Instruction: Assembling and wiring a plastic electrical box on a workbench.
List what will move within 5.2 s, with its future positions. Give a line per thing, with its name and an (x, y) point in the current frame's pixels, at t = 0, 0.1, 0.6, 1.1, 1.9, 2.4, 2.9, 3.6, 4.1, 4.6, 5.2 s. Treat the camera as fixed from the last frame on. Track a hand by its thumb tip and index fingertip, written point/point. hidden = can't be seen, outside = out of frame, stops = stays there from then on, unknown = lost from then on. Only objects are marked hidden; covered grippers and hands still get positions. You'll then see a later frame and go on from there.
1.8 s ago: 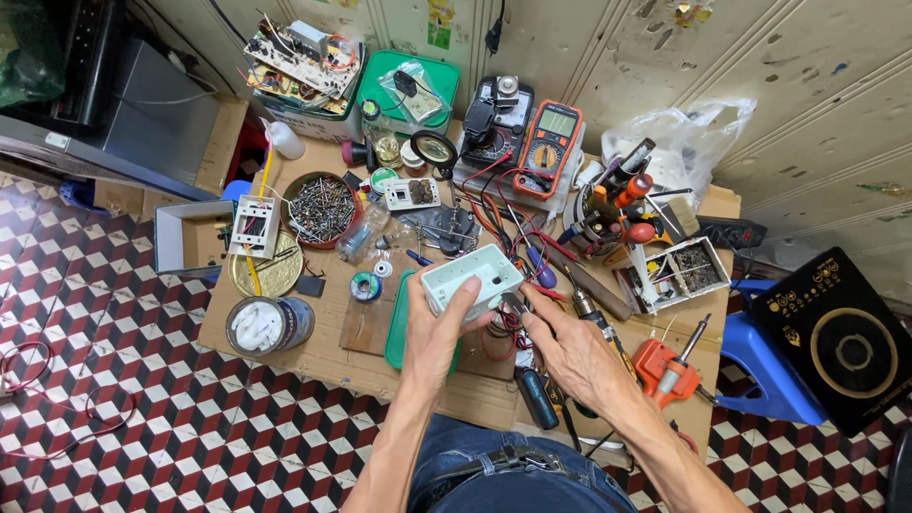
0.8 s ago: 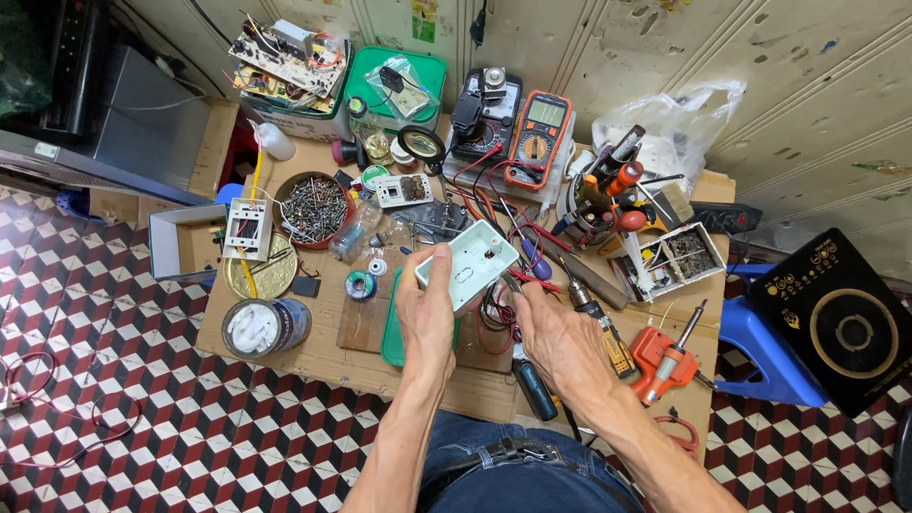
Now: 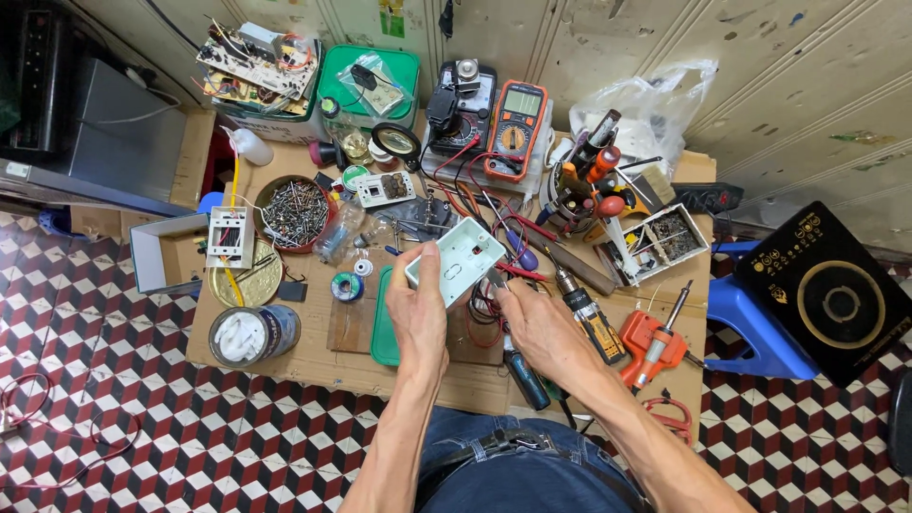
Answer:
pale green plastic electrical box: (457, 261) (458, 260) (460, 258) (466, 257) (455, 260) (458, 261) (466, 278) (448, 276) (440, 277) stops
green-handled utility knife: (514, 312) (518, 311) (519, 314) (535, 350) (518, 318) (529, 350) (536, 311) (545, 297) (545, 338) (535, 359) (524, 339)
left hand: (428, 248)/(436, 247) (428, 247)/(436, 247) (429, 248)/(438, 247) (434, 247)/(443, 245) (424, 252)/(431, 252) (425, 252)/(434, 251) (405, 253)/(458, 259) (386, 271)/(462, 258) (374, 271)/(458, 258) (372, 274)/(452, 258) (406, 287)/(437, 260)
right hand: (502, 291)/(509, 302) (509, 288)/(514, 293) (505, 290)/(513, 301) (508, 287)/(503, 317) (502, 284)/(502, 302) (501, 294)/(496, 317) (513, 252)/(491, 249) (549, 251)/(523, 267) (524, 296)/(507, 285) (499, 315)/(499, 282) (491, 331)/(502, 277)

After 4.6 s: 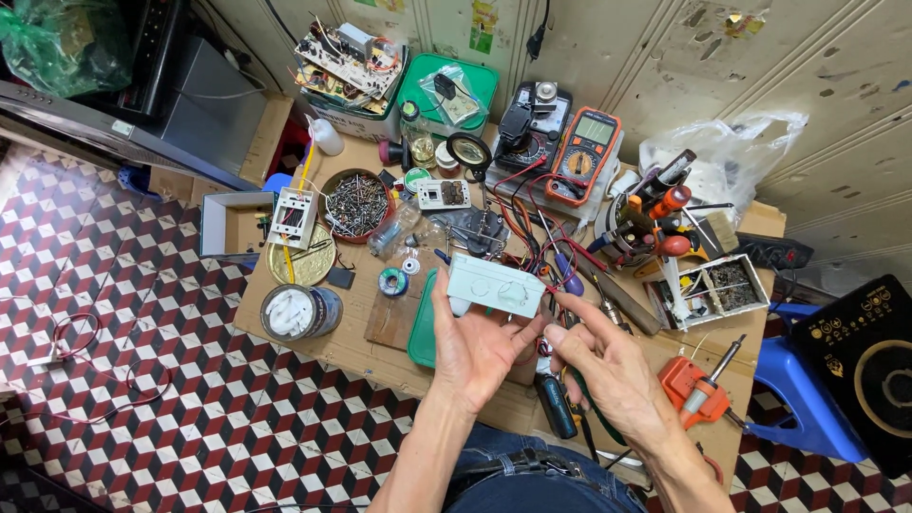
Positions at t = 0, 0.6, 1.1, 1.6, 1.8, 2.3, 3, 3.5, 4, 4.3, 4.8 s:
pale green plastic electrical box: (494, 286) (494, 284) (511, 289) (515, 289) (542, 289) (512, 279) (518, 280) (523, 283) (533, 277) stops
green-handled utility knife: (581, 382) (573, 361) (570, 356) (571, 353) (576, 353) (578, 391) (577, 382) (577, 385) (582, 384) (581, 380) (585, 376)
left hand: (435, 272)/(510, 270) (469, 290)/(497, 268) (505, 297)/(506, 267) (514, 299)/(510, 269) (548, 307)/(530, 266) (502, 281)/(508, 267) (513, 283)/(517, 263) (524, 290)/(519, 264) (530, 285)/(532, 258) (530, 278)/(530, 255) (531, 277)/(526, 254)
right hand: (553, 333)/(552, 300) (542, 346)/(557, 296) (537, 343)/(553, 291) (539, 342)/(554, 293) (551, 341)/(560, 331) (558, 340)/(544, 360) (556, 329)/(537, 336) (553, 322)/(548, 356) (559, 318)/(554, 352) (564, 315)/(550, 338) (567, 316)/(557, 345)

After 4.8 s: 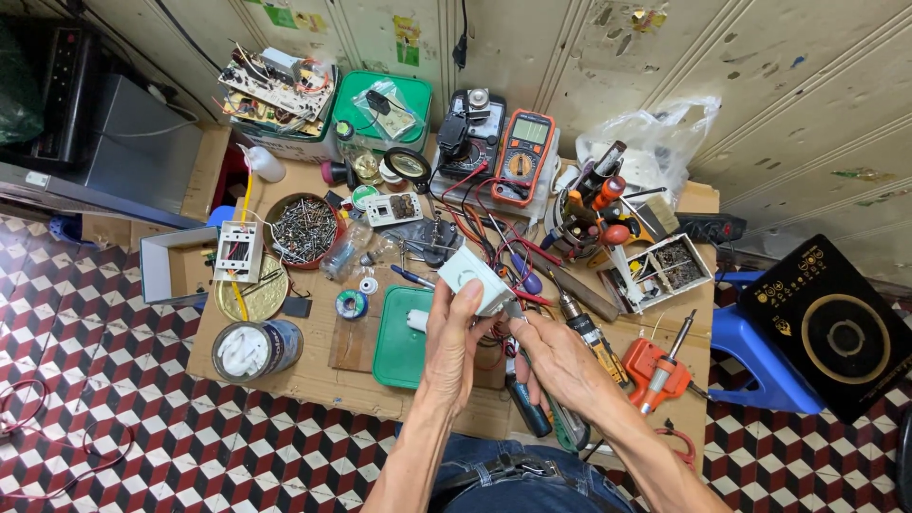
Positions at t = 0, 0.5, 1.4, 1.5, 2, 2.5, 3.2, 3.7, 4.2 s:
pale green plastic electrical box: (475, 281) (475, 282) (480, 283) (489, 281) (497, 284) (450, 279) (450, 287) (443, 283) (457, 291)
green-handled utility knife: (542, 378) (542, 381) (531, 386) (536, 387) (536, 388) (556, 354) (521, 339) (513, 336) (522, 331)
left hand: (472, 288)/(471, 264) (473, 289)/(476, 267) (478, 292)/(473, 263) (481, 286)/(476, 258) (504, 297)/(483, 254) (394, 272)/(462, 267) (444, 300)/(441, 267) (399, 278)/(445, 267) (390, 287)/(461, 274)
right hand: (517, 320)/(513, 349) (515, 323)/(507, 345) (509, 316)/(501, 348) (509, 324)/(503, 355) (514, 318)/(501, 344) (545, 317)/(531, 298) (487, 334)/(497, 276) (485, 336)/(495, 275) (493, 335)/(499, 278)

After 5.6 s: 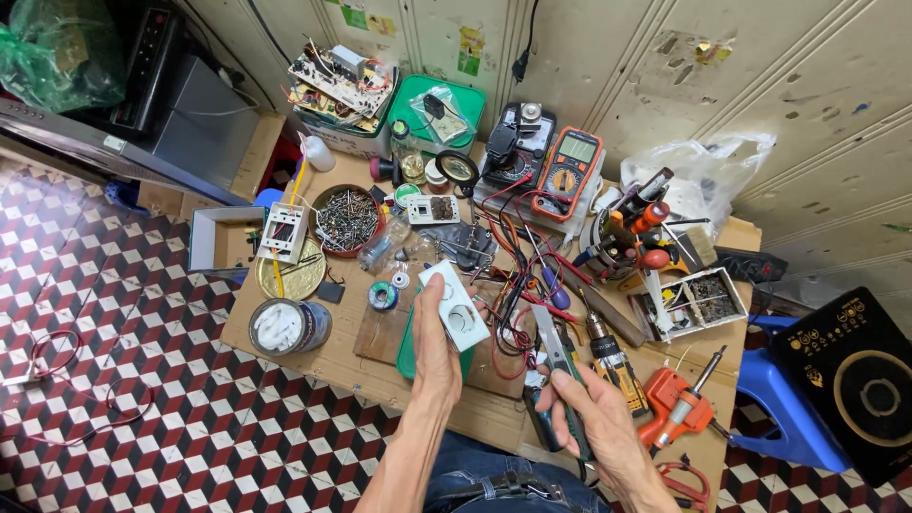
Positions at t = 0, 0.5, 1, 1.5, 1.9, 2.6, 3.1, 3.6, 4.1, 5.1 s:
pale green plastic electrical box: (455, 305) (467, 289) (464, 291) (476, 288) (467, 294) (471, 307) (446, 319) (466, 321) (469, 322) (490, 322)
green-handled utility knife: (563, 380) (546, 375) (521, 366) (529, 357) (529, 358) (526, 367) (600, 335) (528, 375) (535, 375) (556, 371)
left hand: (434, 281)/(454, 279) (444, 264)/(447, 245) (451, 269)/(443, 255) (461, 255)/(468, 255) (444, 274)/(452, 265) (454, 273)/(463, 287) (425, 290)/(448, 302) (450, 283)/(468, 280) (465, 283)/(471, 289) (460, 282)/(502, 289)
right hand: (562, 376)/(539, 375) (520, 365)/(535, 310) (491, 354)/(503, 314) (499, 350)/(499, 322) (501, 348)/(502, 321) (496, 358)/(493, 342) (570, 321)/(575, 312) (499, 379)/(514, 315) (506, 375)/(520, 312) (524, 332)/(516, 316)

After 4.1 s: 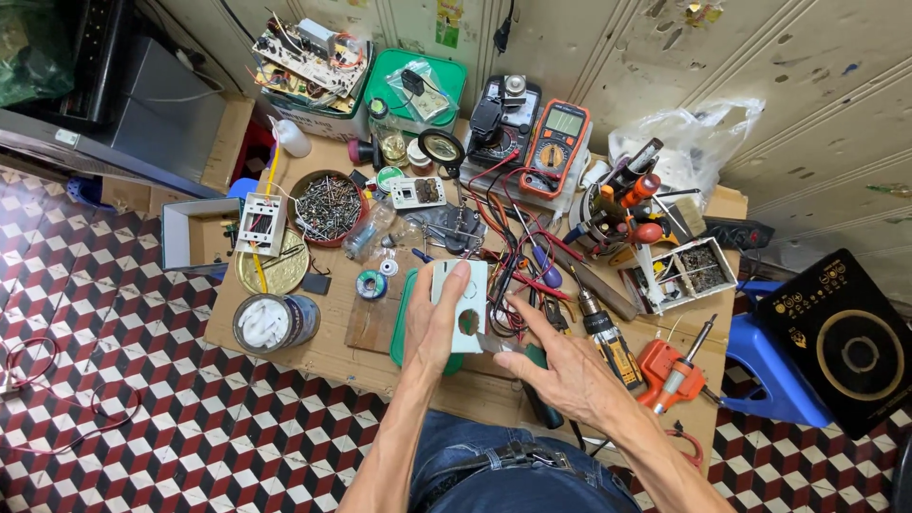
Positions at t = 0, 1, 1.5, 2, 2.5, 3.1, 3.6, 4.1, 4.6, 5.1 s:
pale green plastic electrical box: (462, 306) (483, 305) (489, 297) (515, 321) (512, 358) (527, 273) (535, 282) (533, 289) (529, 290) (535, 297)
green-handled utility knife: (532, 356) (549, 352) (551, 349) (573, 320) (564, 340) (596, 382) (560, 358) (562, 351) (565, 348) (572, 351)
left hand: (455, 267)/(462, 272) (451, 265)/(494, 270) (474, 262)/(479, 267) (481, 276)/(491, 286) (545, 294)/(556, 344) (506, 253)/(504, 229) (523, 271)/(504, 236) (523, 282)/(498, 253) (515, 273)/(501, 246) (517, 272)/(516, 261)
right hand: (502, 359)/(513, 293) (518, 314)/(510, 298) (513, 313)/(504, 315) (554, 323)/(544, 303) (556, 349)/(540, 323) (610, 334)/(604, 294) (543, 337)/(581, 286) (545, 333)/(575, 287) (545, 341)/(568, 290) (554, 346)/(568, 300)

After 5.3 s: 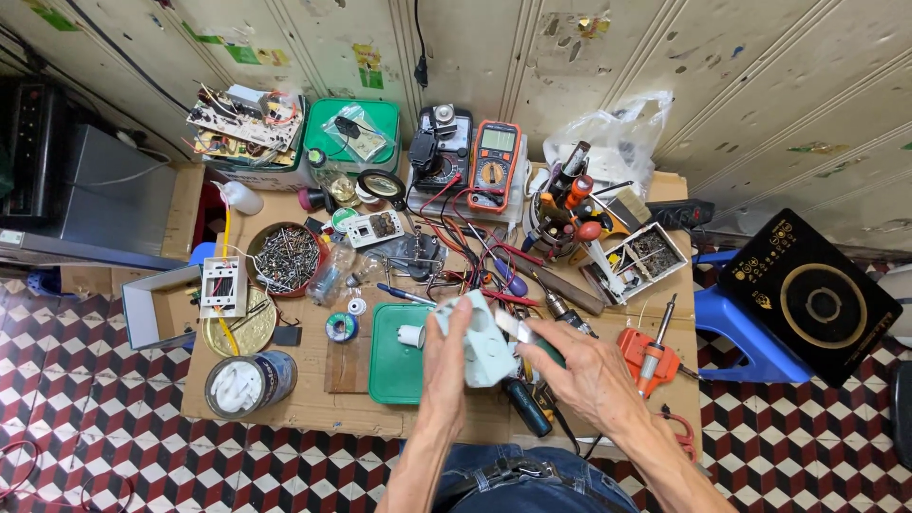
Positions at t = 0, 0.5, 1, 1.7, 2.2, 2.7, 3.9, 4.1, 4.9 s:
pale green plastic electrical box: (477, 339) (492, 380) (434, 407) (372, 377) (363, 371) (354, 368) (347, 334) (348, 333) (327, 332)
green-handled utility knife: (546, 348) (526, 317) (507, 319) stops
white lamp socket: (410, 336) (410, 336) (410, 336) (438, 359) (407, 362) (408, 359) (415, 345) (396, 354) (381, 367)
left hand: (461, 306)/(464, 296) (500, 353)/(503, 352) (432, 380)/(423, 354) (344, 340)/(367, 319) (350, 327)/(373, 310) (364, 326)/(386, 319) (306, 291)/(366, 265) (321, 290)/(370, 285) (304, 300)/(352, 299)
right hand: (528, 351)/(532, 318) (529, 339)/(549, 303) (540, 354)/(539, 339) (440, 356)/(424, 339) (381, 384)/(385, 346) (383, 383)/(377, 343) (384, 367)/(386, 326) (370, 377)/(367, 338) (353, 389)/(348, 351)

